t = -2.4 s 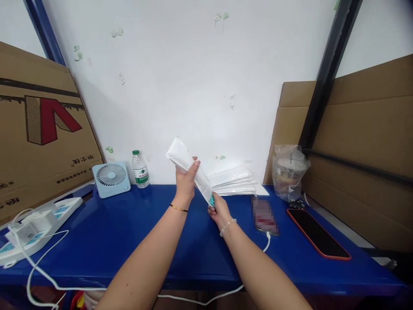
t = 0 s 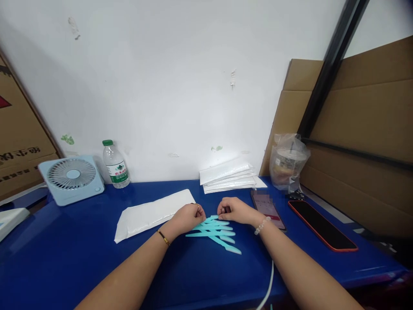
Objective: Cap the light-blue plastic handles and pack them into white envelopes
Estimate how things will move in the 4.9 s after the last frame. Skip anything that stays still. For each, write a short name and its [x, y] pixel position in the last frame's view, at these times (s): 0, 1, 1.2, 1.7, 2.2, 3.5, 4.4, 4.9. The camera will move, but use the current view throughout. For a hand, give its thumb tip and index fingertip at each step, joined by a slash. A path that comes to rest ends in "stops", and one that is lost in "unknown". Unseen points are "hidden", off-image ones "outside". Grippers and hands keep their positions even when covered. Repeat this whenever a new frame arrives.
left hand: [205, 218]/[204, 219] [211, 222]/[208, 219] [211, 219]/[207, 219] [203, 214]/[202, 210] [205, 221]/[203, 220] [204, 221]/[205, 219] [207, 221]/[206, 217] [208, 224]/[205, 223]
right hand: [220, 216]/[219, 215] [224, 222]/[224, 219] [223, 214]/[224, 213] [226, 208]/[226, 207] [220, 217]/[220, 217] [222, 220]/[224, 218] [229, 226]/[230, 221] [229, 222]/[232, 220]

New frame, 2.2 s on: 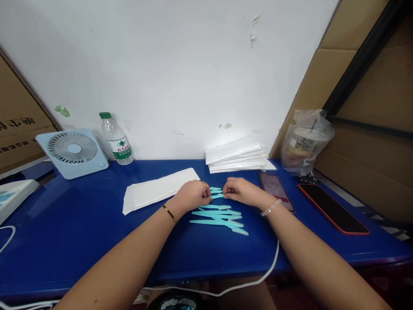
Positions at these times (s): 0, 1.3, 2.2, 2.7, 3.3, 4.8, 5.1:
left hand: [210, 199]/[208, 199] [210, 200]/[210, 197] [213, 200]/[211, 196] [213, 202]/[210, 202] [218, 210]/[213, 209] [209, 183]/[207, 185] [210, 183]/[207, 184]
right hand: [226, 196]/[225, 197] [227, 199]/[229, 197] [236, 206]/[236, 201] [236, 201]/[238, 200] [235, 213]/[237, 212] [235, 173]/[235, 178] [232, 173]/[232, 179]

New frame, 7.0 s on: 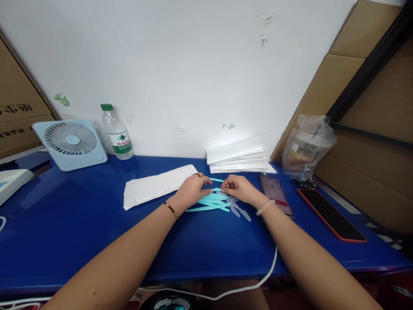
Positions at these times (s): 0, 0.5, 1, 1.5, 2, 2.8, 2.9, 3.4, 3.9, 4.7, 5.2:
white padded envelope: [161, 186] [161, 186] [161, 186] [161, 186] [161, 186] [149, 177] stops
left hand: [211, 191]/[211, 187] [210, 194]/[208, 196] [206, 186]/[205, 191] [206, 185]/[205, 190] [207, 182]/[206, 180] [186, 178]/[189, 172] [197, 185]/[199, 183] [206, 195]/[204, 196] [203, 193]/[201, 196] [209, 198]/[207, 196] [208, 199]/[207, 200]
right hand: [225, 190]/[224, 190] [225, 191]/[225, 191] [228, 184]/[226, 184] [230, 185]/[228, 182] [229, 184]/[229, 182] [227, 189]/[222, 189] [231, 194]/[226, 192] [232, 197]/[232, 197] [233, 194]/[232, 195] [232, 198]/[231, 198] [237, 201]/[233, 201]

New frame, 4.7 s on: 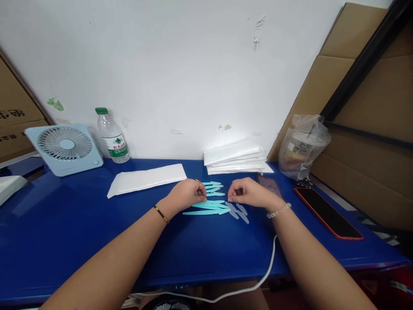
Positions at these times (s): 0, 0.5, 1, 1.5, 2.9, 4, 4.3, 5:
left hand: [206, 200]/[204, 198] [205, 201]/[205, 202] [206, 201]/[206, 202] [210, 199]/[208, 198] [206, 204]/[205, 204] [209, 210]/[207, 210] [209, 209]/[207, 209] [214, 220]/[211, 209]
right hand: [230, 199]/[229, 200] [234, 202]/[231, 202] [223, 201]/[224, 200] [231, 189]/[228, 188] [232, 201]/[229, 197] [231, 212]/[233, 210] [227, 211]/[230, 209] [241, 218]/[244, 209]

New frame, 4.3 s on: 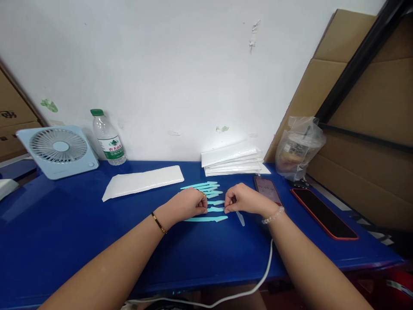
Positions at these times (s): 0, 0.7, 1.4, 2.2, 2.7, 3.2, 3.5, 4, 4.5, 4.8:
white padded envelope: [143, 182] [143, 182] [143, 182] [143, 182] [143, 182] [143, 182] [140, 183] [156, 175] [172, 173] [174, 179]
bunch of light-blue plastic handles: [209, 201] [209, 201] [209, 201] [209, 201] [198, 190] [193, 220] [232, 180] [221, 187] [207, 205] [184, 246]
left hand: [206, 211]/[205, 211] [211, 222]/[208, 212] [210, 219]/[208, 217] [201, 209]/[203, 205] [216, 190]/[210, 200] [215, 236]/[203, 229] [184, 199]/[181, 167] [160, 182]/[158, 167] [158, 153]/[180, 158] [166, 161]/[177, 164]
right hand: [224, 213]/[227, 211] [238, 220]/[241, 211] [221, 218]/[219, 214] [217, 206]/[212, 201] [186, 184]/[185, 180] [193, 222]/[185, 219] [225, 166]/[220, 169] [218, 170]/[212, 182] [193, 195]/[193, 189] [170, 236]/[170, 225]

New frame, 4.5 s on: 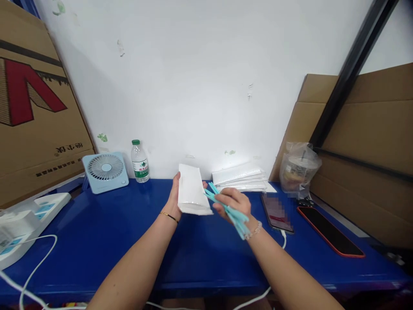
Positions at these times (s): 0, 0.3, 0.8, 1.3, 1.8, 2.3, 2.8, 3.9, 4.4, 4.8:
white padded envelope: [192, 189] [194, 194] [195, 193] [194, 189] [187, 185] [179, 177] [186, 183] [190, 181] stops
bunch of light-blue plastic handles: [228, 209] [212, 236] [205, 198] [191, 191] hidden hidden hidden hidden hidden hidden
white padded envelope: hidden hidden hidden hidden hidden hidden hidden [197, 192] [194, 185] [182, 172]
bunch of light-blue plastic handles: hidden hidden hidden hidden hidden hidden hidden hidden [223, 209] [212, 208]
left hand: [185, 174]/[201, 177] [190, 179]/[198, 181] [194, 184]/[197, 184] [189, 182]/[194, 178] [178, 178]/[187, 174] [162, 179]/[169, 177] unknown
right hand: [215, 204]/[214, 201] [200, 235]/[199, 227] [197, 203]/[196, 197] [198, 187]/[195, 183] [197, 188]/[196, 189] [197, 178]/[197, 181] [204, 184]/[203, 183] [217, 206]/[212, 192] [217, 224]/[215, 196] [217, 214]/[213, 201]

